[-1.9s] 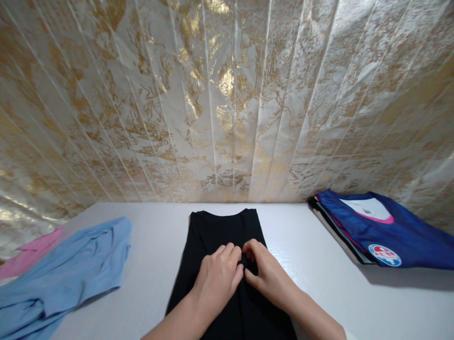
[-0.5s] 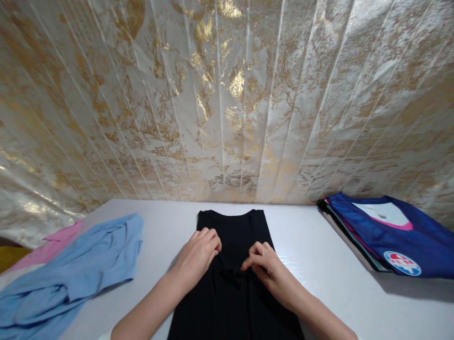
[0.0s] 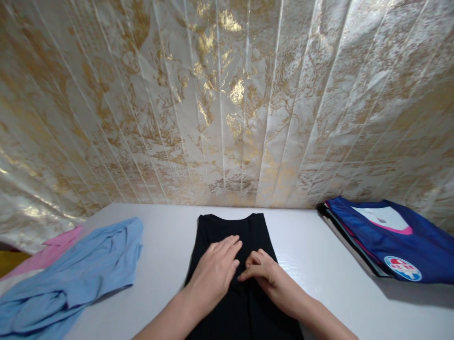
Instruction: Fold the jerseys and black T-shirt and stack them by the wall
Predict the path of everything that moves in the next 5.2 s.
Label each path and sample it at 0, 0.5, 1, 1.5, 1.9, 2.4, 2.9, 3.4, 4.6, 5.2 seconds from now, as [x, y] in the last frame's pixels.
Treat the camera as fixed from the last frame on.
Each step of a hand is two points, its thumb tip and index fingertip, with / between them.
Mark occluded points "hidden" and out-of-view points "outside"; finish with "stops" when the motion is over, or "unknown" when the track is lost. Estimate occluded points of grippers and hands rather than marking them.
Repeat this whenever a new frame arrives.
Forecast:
black T-shirt with colorful print: [236, 285] [234, 280] [234, 278] [233, 274] [234, 273] [234, 274] stops
left hand: [233, 262]/[242, 247] [244, 267]/[247, 247] [202, 219]/[210, 216] [204, 215]/[206, 216] [206, 211]/[208, 214] [205, 216]/[208, 218] [210, 215]/[213, 217] [213, 241]/[222, 239] [217, 236]/[221, 233] [208, 241]/[214, 238]
right hand: [256, 269]/[240, 280] [260, 227]/[250, 218] [261, 220]/[250, 215] [222, 224]/[224, 225] [226, 223]/[227, 224] [237, 234]/[237, 233] [243, 229]/[242, 229] [244, 255]/[230, 252] [246, 221]/[239, 212] [243, 230]/[245, 219]

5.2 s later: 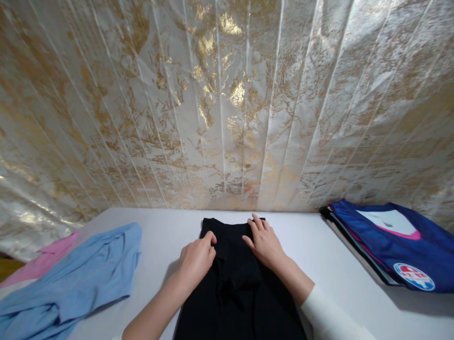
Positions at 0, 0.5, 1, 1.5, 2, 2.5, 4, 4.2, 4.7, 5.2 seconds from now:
black T-shirt with colorful print: [237, 286] [237, 290] [236, 291] [237, 292] [237, 292] [238, 291] [238, 301] [239, 316] outside [247, 318]
left hand: [208, 247]/[215, 244] [210, 254]/[222, 255] [205, 263]/[222, 263] [246, 277]/[253, 272] [250, 279]/[250, 276] [263, 328]/[252, 284] [212, 298]/[218, 266] [229, 322]/[223, 280] outside/[221, 322] [233, 296]/[228, 264]
right hand: [245, 235]/[247, 224] [260, 289]/[240, 276] [259, 297]/[240, 288] [269, 280]/[257, 258] [268, 286]/[257, 278] [269, 268]/[255, 264] [238, 280]/[237, 250] [238, 279]/[237, 251] [239, 271]/[239, 246] [243, 240]/[243, 222]

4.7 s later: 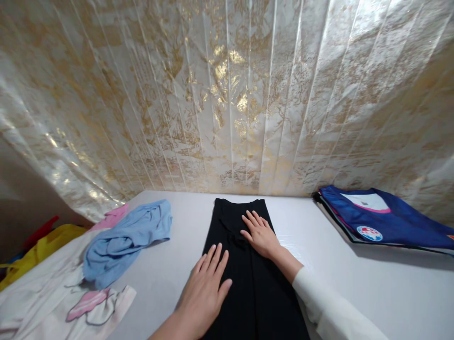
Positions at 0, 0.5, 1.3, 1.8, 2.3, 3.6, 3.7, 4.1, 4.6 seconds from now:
black T-shirt with colorful print: [245, 269] [247, 258] [244, 273] [248, 270] [243, 264] [241, 233] stops
left hand: [227, 279]/[229, 253] [238, 243]/[234, 225] [242, 274]/[239, 249] [242, 291]/[241, 261] [240, 321]/[239, 274] [222, 196]/[218, 199] [225, 195]/[219, 197] [227, 194]/[225, 193] [222, 195]/[221, 195]
right hand: [242, 230]/[242, 216] [245, 211]/[246, 200] [253, 314]/[250, 273] [250, 333]/[245, 286] [272, 312]/[256, 276] [259, 196]/[262, 200] [256, 195]/[260, 198] [259, 192]/[257, 191] [254, 199]/[252, 191]

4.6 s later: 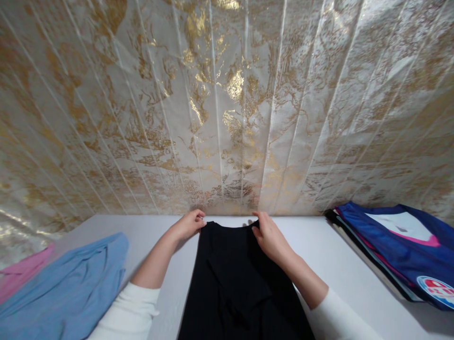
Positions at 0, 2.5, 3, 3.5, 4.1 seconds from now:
black T-shirt with colorful print: [238, 288] outside outside outside [246, 308]

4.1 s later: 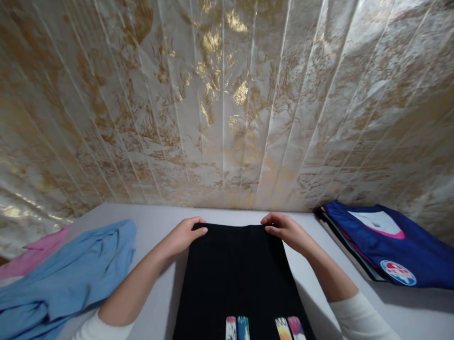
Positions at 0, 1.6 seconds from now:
black T-shirt with colorful print: [240, 286] [237, 299]
left hand: [209, 232]/[208, 233] outside/[295, 328]
right hand: [265, 232]/[261, 228] [272, 246]/[267, 235]

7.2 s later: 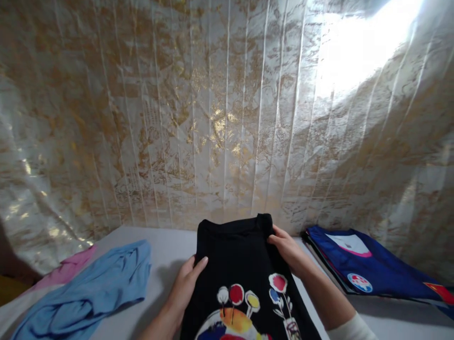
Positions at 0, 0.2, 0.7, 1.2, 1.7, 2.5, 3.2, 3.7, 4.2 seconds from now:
black T-shirt with colorful print: [241, 288] [239, 306] [239, 301] [238, 295] [238, 298] [239, 292] [236, 298] [240, 292] [237, 296]
right hand: [268, 244]/[257, 228] [276, 271]/[271, 254] [264, 260]/[262, 250] [261, 253]/[260, 254] [255, 248]/[256, 250] [271, 269]/[269, 267] unknown

